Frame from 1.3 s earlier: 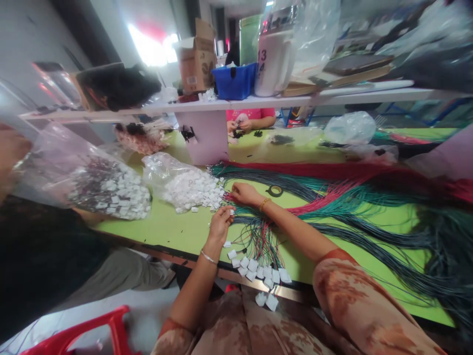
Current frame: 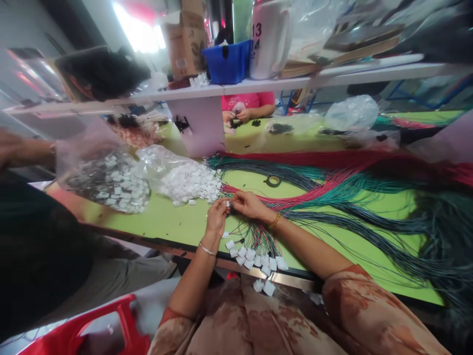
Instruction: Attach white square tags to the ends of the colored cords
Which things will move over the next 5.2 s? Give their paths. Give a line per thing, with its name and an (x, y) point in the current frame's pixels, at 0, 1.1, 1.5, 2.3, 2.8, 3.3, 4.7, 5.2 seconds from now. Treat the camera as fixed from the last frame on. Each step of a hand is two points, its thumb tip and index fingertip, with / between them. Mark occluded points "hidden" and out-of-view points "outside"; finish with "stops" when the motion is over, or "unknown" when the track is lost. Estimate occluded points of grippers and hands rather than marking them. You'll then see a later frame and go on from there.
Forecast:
black tape roll: (273, 180) (268, 178) (240, 198) (241, 196) (242, 195) (250, 210) hidden hidden
left hand: (228, 202)/(227, 200) (240, 204)/(240, 203) (240, 195)/(241, 201) (245, 201)/(246, 203) (238, 198)/(238, 199) (240, 203)/(236, 204) (239, 197)/(236, 204) (270, 241)/(264, 236)
right hand: (233, 204)/(235, 207) (267, 183)/(268, 183) (243, 203)/(249, 207) (237, 193)/(239, 197) (248, 190)/(252, 192) (246, 199)/(247, 206) (235, 277)/(224, 277) (265, 179)/(268, 175)

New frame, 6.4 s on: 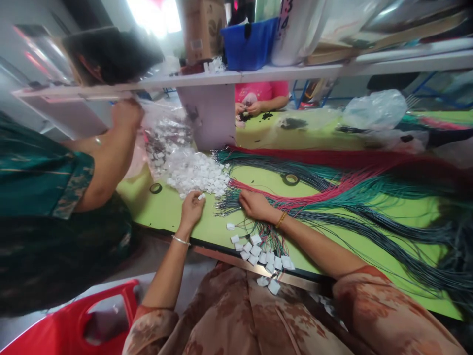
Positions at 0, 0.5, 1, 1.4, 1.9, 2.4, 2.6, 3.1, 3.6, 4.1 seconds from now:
white square connector tag: (201, 196) (218, 197) (226, 198) (229, 197) (230, 196) (232, 198) (232, 200) (227, 202) (231, 200) (227, 197)
left hand: (205, 198)/(203, 195) (217, 197)/(216, 195) (226, 197)/(225, 195) (228, 195)/(226, 194) (229, 194)/(229, 192) (233, 195)/(231, 193) (233, 197)/(232, 196) (229, 199)/(228, 198) (231, 197)/(231, 196) (225, 194)/(224, 193)
right hand: (242, 201)/(242, 203) (227, 200)/(228, 202) (233, 201)/(236, 206) (236, 202)/(239, 204) (239, 200)/(241, 203) (237, 200)/(239, 204) (236, 204)/(239, 209) (244, 192)/(245, 195) (229, 186)/(231, 189) (234, 195)/(236, 196)

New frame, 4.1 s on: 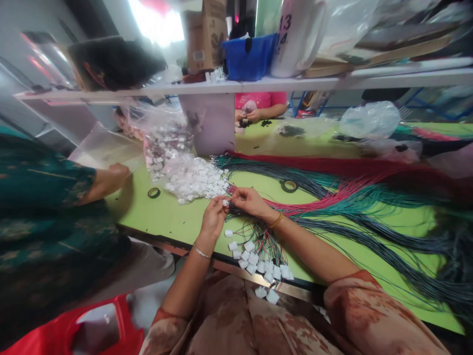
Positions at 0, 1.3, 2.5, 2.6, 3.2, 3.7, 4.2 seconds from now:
left hand: (224, 200)/(223, 199) (230, 199)/(229, 199) (227, 200)/(227, 198) (227, 200)/(227, 199) (230, 201)/(231, 199) (253, 232)/(259, 223) (222, 204)/(224, 201)
right hand: (233, 201)/(235, 202) (242, 188)/(243, 188) (234, 204)/(240, 207) (235, 203)/(241, 207) (235, 206)/(239, 210) (237, 201)/(237, 207) (234, 212)/(235, 213)

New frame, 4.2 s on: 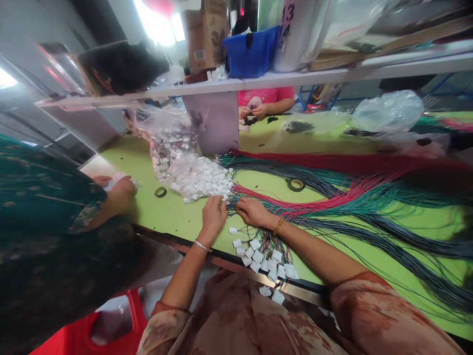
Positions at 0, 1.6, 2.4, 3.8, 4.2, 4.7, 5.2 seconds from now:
white square connector tag: hidden (218, 201) (232, 205) (232, 201) (232, 201) (233, 202) (237, 202)
left hand: (226, 204)/(228, 200) (218, 200)/(217, 198) (232, 202)/(231, 200) (231, 199)/(231, 196) (231, 199)/(231, 196) (233, 199)/(232, 196) (237, 200)/(236, 197)
right hand: (239, 211)/(239, 213) (233, 203)/(234, 205) (234, 205)/(238, 211) (240, 201)/(242, 203) (243, 203)/(244, 205) (242, 203)/(244, 206) (239, 204)/(242, 207)

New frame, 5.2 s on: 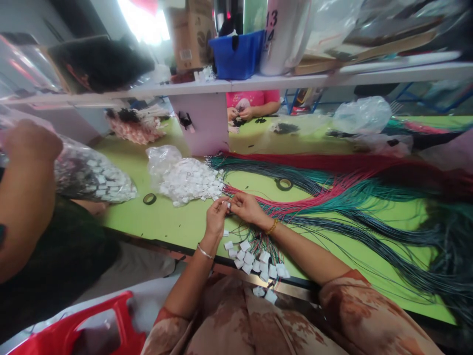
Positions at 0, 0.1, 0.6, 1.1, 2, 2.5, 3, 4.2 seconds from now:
white square connector tag: (228, 204) (226, 204) (228, 205) (227, 206) (226, 205) (229, 208) (239, 214) hidden
left hand: (227, 202)/(227, 199) (227, 201)/(227, 199) (228, 202)/(228, 200) (227, 203)/(227, 201) (225, 203)/(225, 200) (229, 204)/(228, 201) (237, 212)/(240, 207) (210, 202)/(210, 200)
right hand: (230, 205)/(233, 208) (230, 204)/(232, 208) (232, 199)/(234, 203) (247, 184)/(246, 187) (235, 206)/(237, 206) (232, 207)/(236, 210) (235, 198)/(238, 203) (225, 206)/(227, 207)

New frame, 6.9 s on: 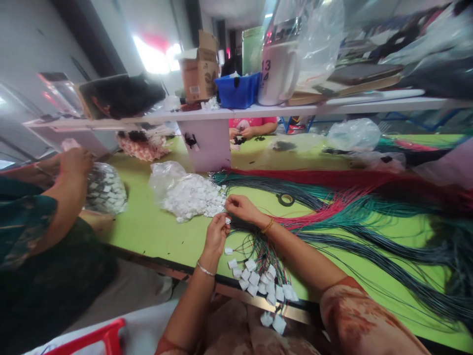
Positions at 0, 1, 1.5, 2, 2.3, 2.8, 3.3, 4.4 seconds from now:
white square connector tag: (228, 220) (228, 219) (230, 221) (228, 219) (228, 219) (228, 220) (230, 221) (248, 235)
left hand: (227, 216)/(225, 216) (228, 215)/(226, 216) (229, 216)/(229, 216) (229, 216)/(229, 215) (229, 217)/(229, 216) (227, 216)/(228, 215) (229, 216)/(229, 215) (254, 238)/(256, 236)
right hand: (228, 208)/(229, 210) (238, 219)/(241, 222) (234, 220)/(238, 224) (235, 210)/(236, 215) (234, 202)/(236, 205) (232, 212)/(234, 216) (239, 222)/(241, 223) unknown

